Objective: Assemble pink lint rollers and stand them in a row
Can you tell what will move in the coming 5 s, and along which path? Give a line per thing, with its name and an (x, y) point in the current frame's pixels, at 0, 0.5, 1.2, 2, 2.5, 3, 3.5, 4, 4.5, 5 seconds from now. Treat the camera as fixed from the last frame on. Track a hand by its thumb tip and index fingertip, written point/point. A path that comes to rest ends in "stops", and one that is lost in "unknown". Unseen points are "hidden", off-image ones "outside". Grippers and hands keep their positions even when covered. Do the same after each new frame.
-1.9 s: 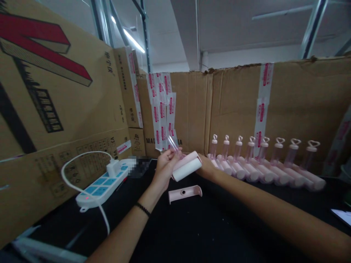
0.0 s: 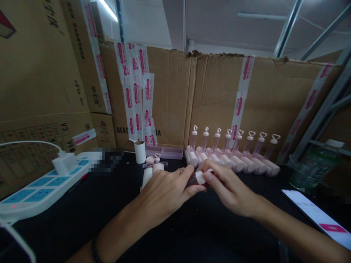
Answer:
pink lint roller with clear handle: (154, 175) (148, 175) (156, 159) (132, 147) (126, 153) (131, 176) (201, 175) (202, 179) (196, 178) (192, 182)
pink heart-loop cap: (202, 177) (198, 175) (120, 116) (92, 138) (91, 136) (118, 139) (146, 140) (153, 143) (147, 147) (145, 144)
translucent pink roller cover: (172, 153) (172, 153) (172, 153) (169, 153) (168, 143) (193, 167) (196, 185) (198, 189) (199, 182) (197, 183)
left hand: (204, 188)/(193, 181) (195, 184)/(185, 177) (143, 133)/(138, 132) (112, 133)/(113, 142) (115, 133)/(114, 140) (141, 141)/(138, 146) (163, 146)/(159, 150) (172, 152)/(166, 154) (167, 150)/(163, 152) (167, 150)/(162, 151)
right hand: (202, 177)/(204, 187) (201, 167)/(200, 185) (180, 168)/(175, 165) (176, 157)/(176, 155) (180, 149)/(179, 147) (203, 161)/(207, 144) (199, 177)/(202, 156) (199, 175)/(201, 157) (196, 176)/(196, 160) (192, 182)/(194, 164)

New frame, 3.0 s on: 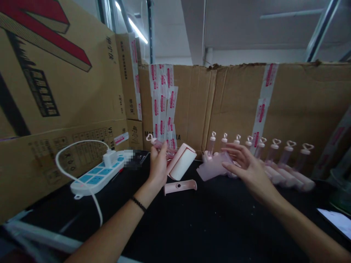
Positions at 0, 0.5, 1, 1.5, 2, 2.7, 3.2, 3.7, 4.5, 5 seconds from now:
pink lint roller with clear handle: (180, 161) (200, 172) (203, 175) (204, 171) (205, 171) (204, 171) (207, 171) (209, 174) (198, 154) (201, 159)
pink heart-loop cap: (152, 140) (177, 141) (182, 144) (177, 147) (176, 145) (175, 144) (176, 145) (176, 144) (186, 121) (202, 133)
translucent pink roller cover: (214, 167) (215, 182) (215, 185) (216, 179) (216, 179) (215, 179) (217, 177) (216, 177) (202, 156) (202, 164)
left hand: (169, 142)/(165, 146) (187, 147)/(183, 151) (194, 153)/(189, 154) (190, 151)/(186, 153) (191, 151)/(185, 152) (190, 150)/(185, 152) (191, 150)/(185, 149) (192, 154)/(191, 155) (194, 138)/(193, 139) (204, 145)/(202, 142)
right hand: (223, 163)/(227, 148) (219, 176)/(221, 158) (219, 175)/(221, 159) (217, 176)/(216, 162) (213, 180)/(214, 165) (215, 179)/(215, 166) (214, 179)/(216, 165) (211, 187)/(218, 164) (250, 157)/(252, 136) (257, 152)/(256, 138)

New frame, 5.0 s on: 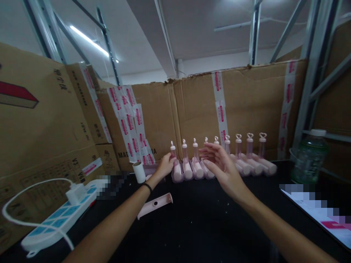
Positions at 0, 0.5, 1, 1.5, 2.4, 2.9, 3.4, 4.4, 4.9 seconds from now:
white adhesive roll: (139, 172) (139, 172) (138, 176) (126, 171) (149, 174) (148, 177) (123, 176) (139, 171) (156, 177)
round pink end plug: hidden hidden hidden hidden (156, 167) (155, 171) (114, 173) (129, 171) (148, 172)
round pink end plug: hidden hidden hidden hidden hidden hidden hidden (156, 169) (173, 179)
left hand: (178, 156)/(177, 153) (172, 156)/(170, 152) (144, 169)/(139, 168) (136, 165)/(132, 166) (159, 175)/(153, 162) (158, 178)/(156, 163) (116, 170)/(117, 170) (136, 165)/(131, 170) (157, 170)/(150, 171)
right hand: (206, 160)/(205, 146) (203, 164)/(202, 152) (179, 179)/(182, 184) (144, 181)/(148, 177) (156, 164)/(153, 165) (153, 168)/(152, 174) (150, 179)/(151, 178) (155, 171)/(155, 166) (170, 186)/(173, 176)

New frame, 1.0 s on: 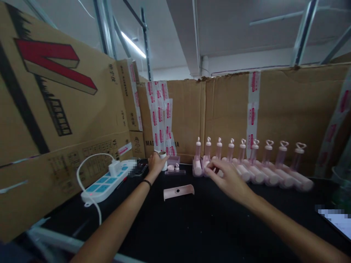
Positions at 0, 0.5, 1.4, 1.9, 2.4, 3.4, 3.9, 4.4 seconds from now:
white adhesive roll: (163, 161) (156, 155) (178, 161) (177, 163) (152, 159) (167, 157) (186, 164) (193, 170)
round pink end plug: hidden hidden (182, 156) (181, 159) (144, 155) (157, 156) (176, 159) (184, 161)
round pink end plug: hidden hidden hidden hidden hidden (180, 158) (199, 169) (202, 182)
left hand: (168, 157)/(163, 155) (164, 152)/(159, 152) (184, 164)/(179, 152) (183, 166)/(182, 153) (146, 153)/(146, 153) (164, 152)/(158, 155) (185, 159)/(177, 158) (191, 165)/(184, 162)
right hand: (207, 170)/(209, 175) (168, 167)/(170, 165) (183, 154)/(179, 154) (180, 157)/(178, 162) (172, 167)/(173, 166) (179, 159)/(180, 155) (195, 176)/(199, 167) (196, 188)/(200, 170)

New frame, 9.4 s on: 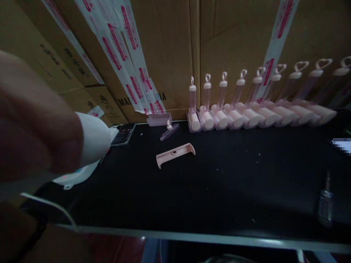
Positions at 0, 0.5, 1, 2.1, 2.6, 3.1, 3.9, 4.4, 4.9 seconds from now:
white adhesive roll: hidden hidden (31, 83) (141, 117) (180, 122) (189, 125) (178, 130) (181, 130) (184, 133)
pink roller bracket: (175, 153) (175, 153) (175, 153) (182, 140) (202, 118) (199, 120) (187, 139) (188, 139) (192, 138)

